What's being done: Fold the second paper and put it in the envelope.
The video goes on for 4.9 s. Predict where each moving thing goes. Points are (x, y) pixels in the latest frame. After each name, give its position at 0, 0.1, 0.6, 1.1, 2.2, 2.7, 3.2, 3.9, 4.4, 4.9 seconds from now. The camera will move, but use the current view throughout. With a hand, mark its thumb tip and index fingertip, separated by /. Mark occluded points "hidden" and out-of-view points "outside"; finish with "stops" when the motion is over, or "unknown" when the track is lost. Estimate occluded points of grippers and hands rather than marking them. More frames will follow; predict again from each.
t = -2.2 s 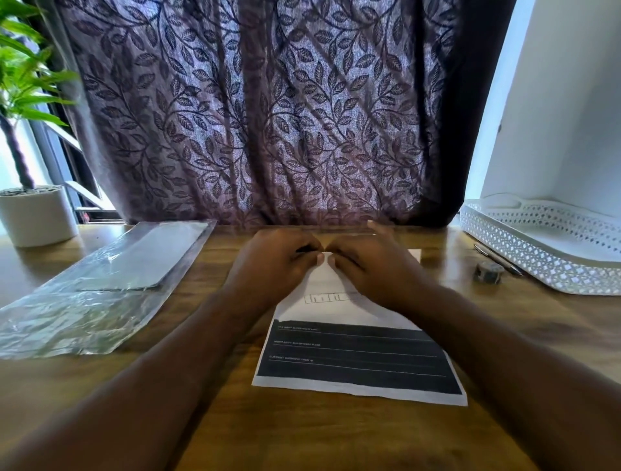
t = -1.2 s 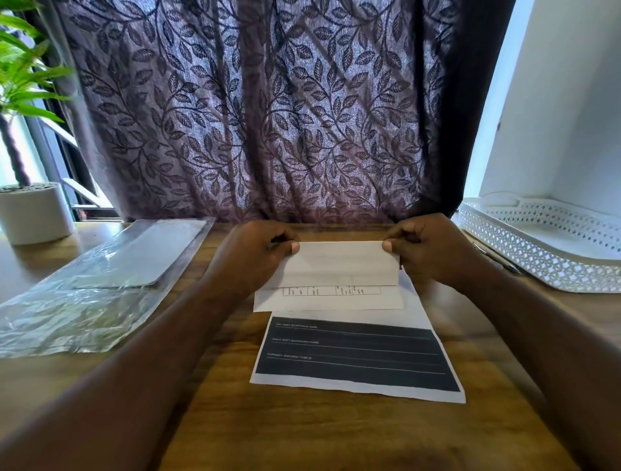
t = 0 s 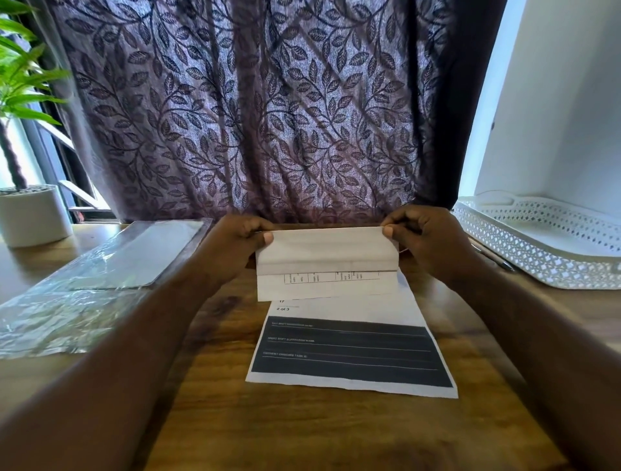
folded white paper: (328, 262) (327, 261) (335, 254) (329, 224) (371, 201) (380, 205) (350, 215) (286, 208) (316, 210) (341, 246)
left hand: (268, 236)/(278, 236) (269, 231)/(279, 233) (287, 248)/(286, 232) (278, 235)/(280, 220) (318, 234)/(316, 217) (324, 234)/(315, 214) (301, 232)/(295, 215) (310, 223)/(309, 209) (253, 198)/(263, 200) (289, 252)/(296, 245)
right hand: (388, 230)/(385, 231) (388, 229)/(385, 231) (392, 222)/(389, 223) (371, 260)/(365, 225) (346, 237)/(335, 219) (379, 202)/(372, 192) (403, 202)/(389, 200) (343, 233)/(330, 236) (368, 230)/(352, 233) (389, 242)/(386, 240)

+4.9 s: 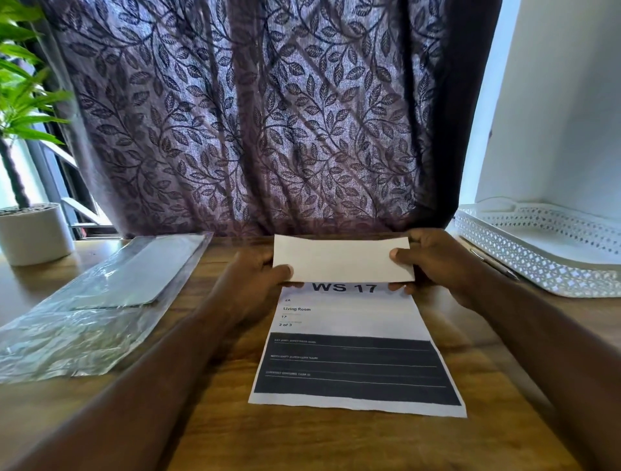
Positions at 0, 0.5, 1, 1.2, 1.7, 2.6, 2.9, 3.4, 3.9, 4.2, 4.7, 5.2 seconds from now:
folded white paper: (343, 259) (342, 272) (336, 291) (289, 309) (289, 309) (289, 309) (289, 309) (289, 309) (289, 309) (289, 309) (289, 309) hidden
white envelope with yellow-edged flap: (144, 271) (144, 271) (144, 271) (144, 271) (144, 271) (130, 272) (140, 262) (129, 263) (63, 283) (91, 221) (273, 145) (309, 257)
clear plastic bag of envelopes: (105, 308) (105, 308) (105, 308) (105, 308) (105, 308) (96, 293) (104, 287) (95, 295) (142, 318) (146, 326) (109, 302) (109, 302)
left hand: (290, 266)/(297, 258) (293, 261)/(273, 290) (289, 277)/(271, 288) (276, 291)/(261, 299) (59, 348)/(66, 300) (40, 342)/(12, 299) (46, 334)/(15, 310) (39, 336)/(17, 307) (47, 324)/(37, 301) (44, 325)/(37, 298) (91, 169)/(126, 171) (289, 256)/(294, 233)
right hand: (390, 254)/(387, 251) (378, 263)/(381, 255) (375, 274)/(375, 273) (318, 277)/(319, 279) (70, 368)/(45, 342) (54, 333)/(70, 315) (82, 325)/(98, 307) (63, 324)/(64, 314) outside outside outside (276, 336)/(279, 297)

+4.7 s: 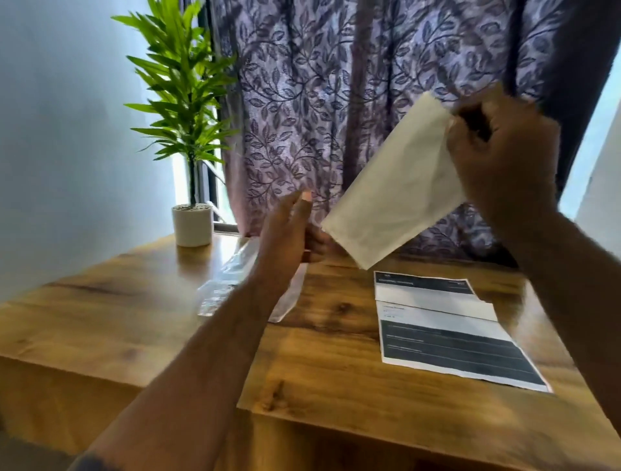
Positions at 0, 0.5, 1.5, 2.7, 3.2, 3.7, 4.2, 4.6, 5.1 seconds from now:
white envelope with yellow-edged flap: (403, 183) (414, 270) (390, 302) (388, 309) (388, 309) (389, 306) (391, 273) (385, 268) (365, 270)
left hand: (306, 193)/(315, 195) (405, 265)/(407, 248) (394, 259)/(378, 271) (425, 264)/(416, 267) (423, 261)/(416, 264) (423, 261)/(416, 264) (450, 322)/(453, 240) (415, 291)/(447, 237) (402, 289)/(411, 235)
right hand: (460, 113)/(456, 107) (424, 310)/(413, 290) (476, 294)/(466, 274) (468, 266)/(483, 274) (467, 264)/(464, 264) (462, 271)/(446, 281) (470, 250)/(449, 253) (478, 240)/(444, 248) (466, 301)/(471, 290)

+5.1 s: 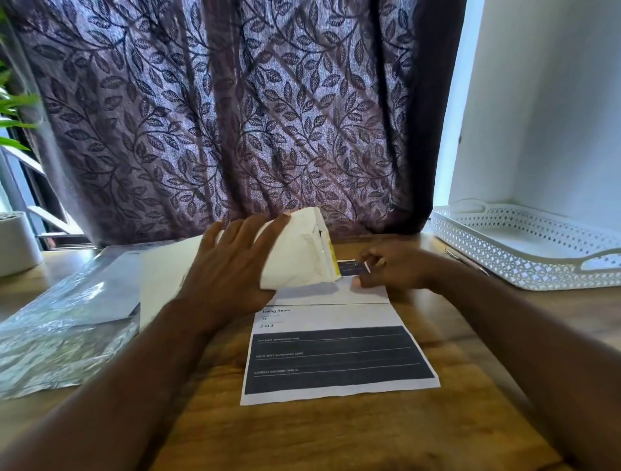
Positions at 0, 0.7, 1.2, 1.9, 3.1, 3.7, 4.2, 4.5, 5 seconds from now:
folded white paper: (328, 293) (360, 232) (358, 212) (349, 255) hidden hidden hidden hidden hidden
white envelope with yellow-edged flap: (243, 267) (234, 266) (222, 261) (256, 268) (263, 270) (265, 279) (264, 275) (252, 262) (295, 310)
left hand: (278, 287)/(280, 217) (276, 300)/(263, 213) (269, 291)/(250, 208) (302, 294)/(297, 222) (327, 318)/(311, 220) (326, 327)/(325, 231) (299, 246)/(288, 218) (278, 226)/(269, 226) (312, 229)/(310, 228)
right hand: (353, 285)/(359, 270) (395, 231)/(397, 218) (409, 201)/(410, 195) (350, 239)/(345, 235) (332, 247)/(327, 244) (346, 261)/(339, 252) (346, 274)/(332, 252) (328, 271)/(322, 261) (368, 214)/(373, 212)

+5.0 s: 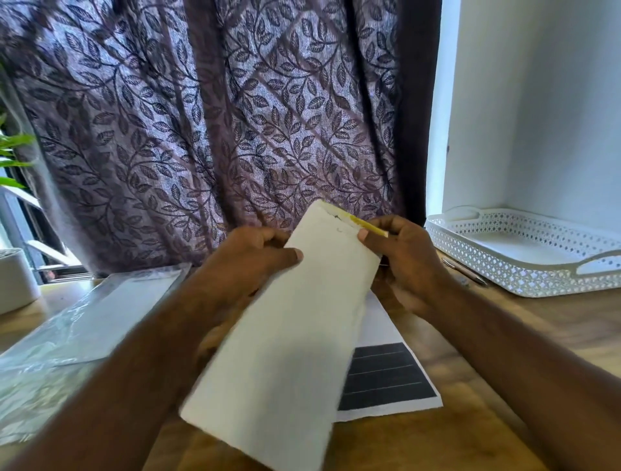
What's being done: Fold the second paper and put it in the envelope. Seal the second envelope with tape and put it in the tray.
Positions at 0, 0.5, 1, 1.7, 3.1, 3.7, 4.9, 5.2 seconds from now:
white envelope with yellow-edged flap: (291, 335) (310, 378) (325, 386) (333, 386) (338, 300) (347, 342) (321, 350) (321, 350)
left hand: (303, 253)/(302, 251) (304, 277)/(307, 270) (308, 295)/(304, 280) (306, 295)/(303, 288) (269, 241)/(306, 269) (261, 283)/(262, 293) (318, 295)/(297, 305) (355, 299)/(348, 301)
right hand: (359, 233)/(364, 231) (334, 265)/(327, 278) (326, 291)/(326, 287) (330, 298)/(325, 296) (346, 254)/(340, 260) (343, 311)/(344, 308) (463, 257)/(449, 257) (439, 279)/(455, 276)

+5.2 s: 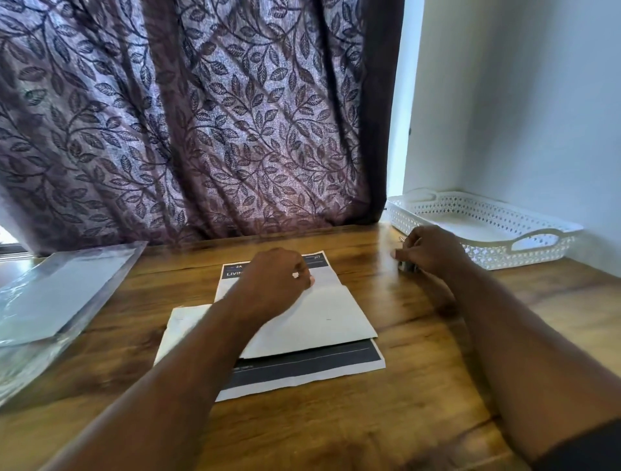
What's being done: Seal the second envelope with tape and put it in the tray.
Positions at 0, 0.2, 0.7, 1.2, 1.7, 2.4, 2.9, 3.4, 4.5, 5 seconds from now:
small roll of clear tape: (408, 263) (404, 265) (312, 245) (307, 251) (309, 261) (307, 257) (308, 255) (306, 253) (315, 247) (366, 264)
small piece of clear tape: hidden hidden hidden hidden hidden hidden hidden hidden (286, 237) (323, 271)
left hand: (313, 275)/(306, 277) (298, 271)/(298, 272) (312, 252)/(313, 233) (296, 247)/(302, 245) (294, 250)/(294, 258) (311, 268)/(299, 252) (299, 251)/(299, 253) (298, 236)/(300, 243) (281, 233)/(287, 234) (326, 266)/(317, 269)
right hand: (394, 256)/(408, 253) (401, 270)/(403, 258) (324, 258)/(327, 246) (318, 260)/(317, 249) (323, 270)/(322, 257) (316, 267)/(321, 256) (314, 262)/(321, 255) (315, 259)/(322, 252) (327, 257)/(329, 244) (368, 271)/(373, 261)

